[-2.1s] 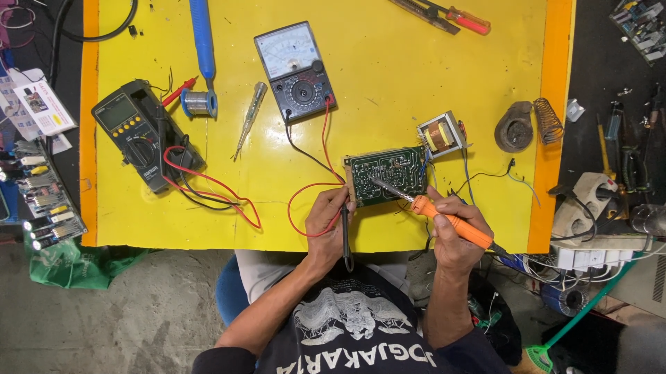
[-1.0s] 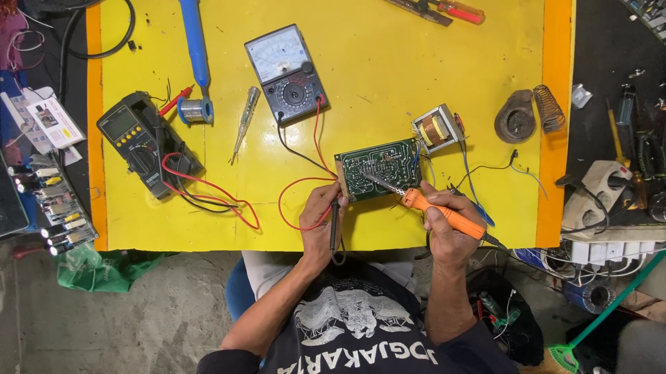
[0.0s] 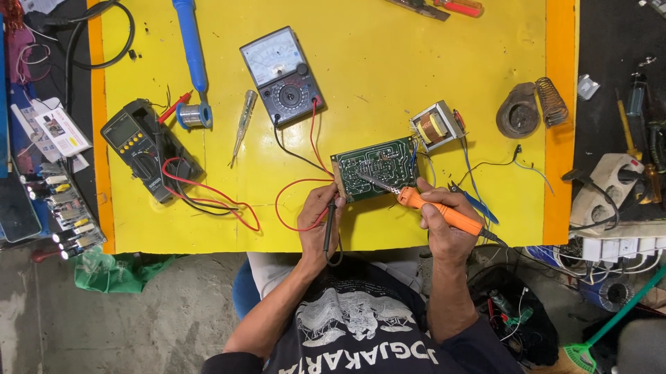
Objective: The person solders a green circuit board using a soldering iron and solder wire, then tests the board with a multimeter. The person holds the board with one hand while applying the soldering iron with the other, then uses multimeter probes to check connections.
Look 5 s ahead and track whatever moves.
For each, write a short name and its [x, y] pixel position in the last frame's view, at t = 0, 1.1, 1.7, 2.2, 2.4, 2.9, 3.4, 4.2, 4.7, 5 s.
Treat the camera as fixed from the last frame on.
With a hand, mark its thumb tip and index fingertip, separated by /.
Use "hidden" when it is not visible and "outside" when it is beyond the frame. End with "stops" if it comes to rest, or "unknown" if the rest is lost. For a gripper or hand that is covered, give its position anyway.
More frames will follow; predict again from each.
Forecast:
orange-handled soldering iron: [421, 203] [420, 201] [420, 201] [420, 201] [420, 201] [422, 200] [433, 196] [416, 216] [417, 214] [426, 212]
black multimeter probe: [329, 223] [329, 224] [328, 224] [328, 224] [328, 224] [328, 224] [312, 225] [333, 228] stops
red multimeter probe: [322, 213] [323, 212] [323, 213] [323, 213] [322, 213] [322, 213] [307, 214] [325, 217] stops
left hand: [344, 200]/[338, 183] [344, 198]/[339, 183] [344, 200]/[339, 183] [344, 199]/[338, 183] [344, 200]/[339, 181] [344, 200]/[339, 183] [330, 199]/[330, 183] [346, 205]/[341, 188] stops
right hand: [425, 204]/[425, 197] [423, 202]/[423, 196] [423, 201]/[424, 195] [424, 200]/[423, 194] [424, 201]/[424, 195] [427, 202]/[426, 196] [433, 206]/[437, 191] [413, 220]/[416, 213] [414, 217]/[418, 209] [423, 214]/[426, 206]

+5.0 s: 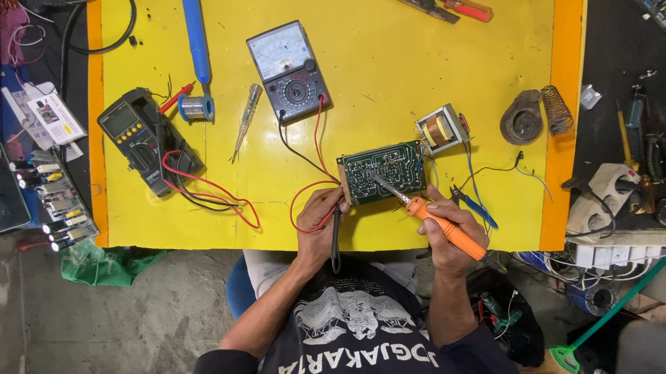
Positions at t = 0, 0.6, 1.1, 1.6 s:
orange-handled soldering iron: [430, 216] [435, 216] [444, 214] [450, 211]
black multimeter probe: [336, 230] [333, 227] [326, 182] [337, 172]
red multimeter probe: [327, 216] [323, 212] [300, 198] [283, 218]
left hand: [349, 205]/[343, 188] [346, 203]/[343, 187] [310, 209]/[299, 154] [251, 206]/[258, 202]
right hand: [427, 219]/[430, 210] [431, 219]/[434, 209] [444, 219]/[448, 210] [452, 219]/[455, 203]

